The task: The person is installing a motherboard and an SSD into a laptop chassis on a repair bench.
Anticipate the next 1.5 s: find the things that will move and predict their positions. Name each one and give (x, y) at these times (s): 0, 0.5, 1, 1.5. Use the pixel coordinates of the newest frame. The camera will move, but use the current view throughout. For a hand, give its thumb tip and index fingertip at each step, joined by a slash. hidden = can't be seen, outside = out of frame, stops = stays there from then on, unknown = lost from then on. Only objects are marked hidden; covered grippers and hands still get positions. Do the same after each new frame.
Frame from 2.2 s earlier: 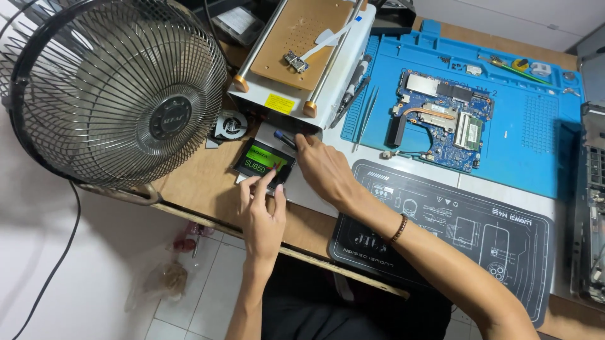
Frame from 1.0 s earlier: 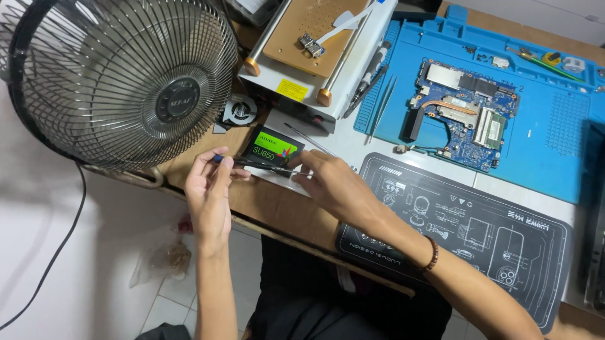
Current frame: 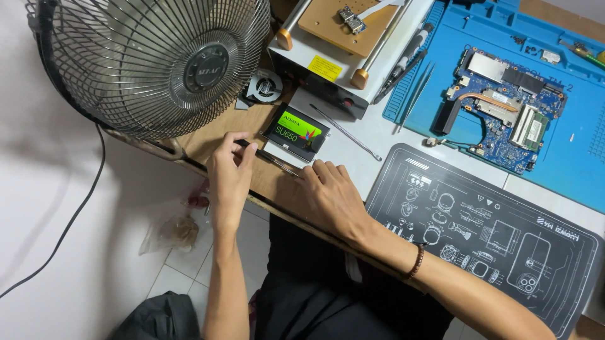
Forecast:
black precision screwdriver with blue cap: (271, 159) (272, 165) (293, 171) (293, 171)
left hand: (250, 144)/(250, 137) (262, 150)/(263, 147) (463, 173)/(436, 185) (546, 181)/(530, 187)
right hand: (302, 181)/(307, 180) (318, 183)/(323, 177) (498, 165)/(507, 165) (520, 194)/(536, 172)

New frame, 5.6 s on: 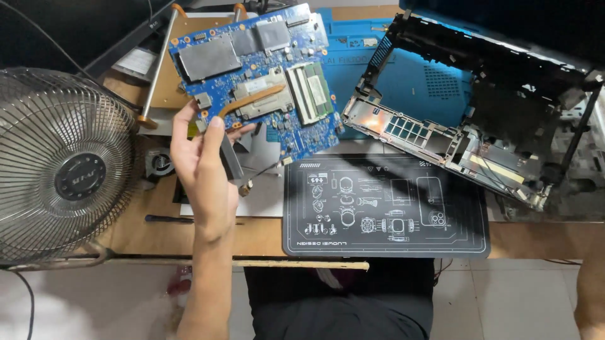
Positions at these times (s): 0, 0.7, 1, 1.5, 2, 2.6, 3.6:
blue laptop motherboard: (260, 87) (332, 142) (336, 136) (340, 135) (344, 134) stops
left hand: (217, 125)/(202, 101) (292, 138)/(288, 123) (302, 125)/(296, 113) (312, 121)/(296, 110) (323, 127)/(303, 118) (352, 129)/(321, 100) (393, 125)/(379, 92)

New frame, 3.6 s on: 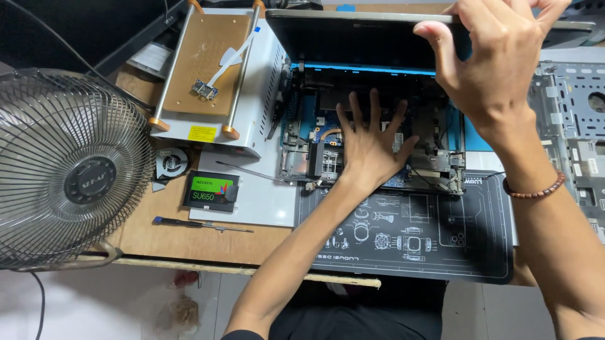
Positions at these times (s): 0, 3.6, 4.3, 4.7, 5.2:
blue laptop motherboard: (364, 144) (364, 134) (366, 134) (370, 129) (377, 136)
left hand: (416, 138)/(403, 101) (335, 125)/(330, 99) (316, 114)/(322, 102) (310, 118)/(327, 107) (319, 117)/(330, 106)
right hand: (418, 14)/(452, 32) (408, 4)/outside (410, 124)/(400, 113) (422, 124)/(409, 110) (419, 132)/(417, 128)

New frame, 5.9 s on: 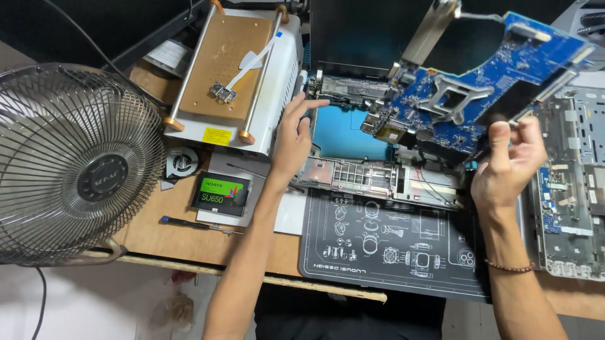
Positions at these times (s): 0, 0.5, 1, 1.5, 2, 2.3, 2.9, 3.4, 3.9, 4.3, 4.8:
blue laptop motherboard: (473, 94) (450, 113) (430, 119) (430, 120) (430, 120) (429, 122) (418, 128) (413, 131) (401, 137) (390, 139) (378, 134)
left hand: (304, 121)/(326, 103) (302, 133)/(328, 106) (313, 134)/(332, 104) (300, 131)/(317, 112) (303, 134)/(312, 112) (308, 125)/(313, 109) (328, 126)/(329, 115) (341, 130)/(345, 126) (352, 140)/(345, 136) (344, 136)/(341, 136) (332, 127)/(330, 129)
right hand: (503, 119)/(508, 143) (488, 122)/(474, 108) (471, 126)/(472, 138) (472, 126)/(479, 144) (474, 124)/(476, 138) (476, 126)/(475, 137) (468, 130)/(471, 145) (464, 131)/(471, 148) (451, 137)/(449, 144) (447, 135)/(445, 148) (429, 128)/(426, 143)

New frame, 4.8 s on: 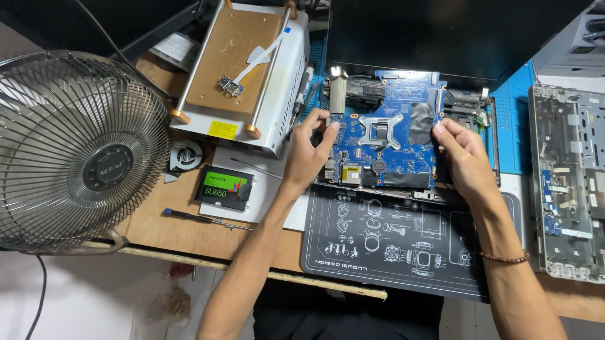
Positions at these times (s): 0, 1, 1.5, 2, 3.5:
blue laptop motherboard: (384, 132) (425, 125) (460, 115) (457, 123) (434, 128)
left hand: (338, 124)/(336, 126) (358, 76)/(361, 99) (355, 80)/(355, 80) (354, 92)/(353, 96) (332, 92)/(347, 96)
right hand: (434, 127)/(430, 142) (461, 121)/(444, 124) (471, 119)/(454, 114) (472, 121)/(459, 117) (468, 120)/(448, 116)

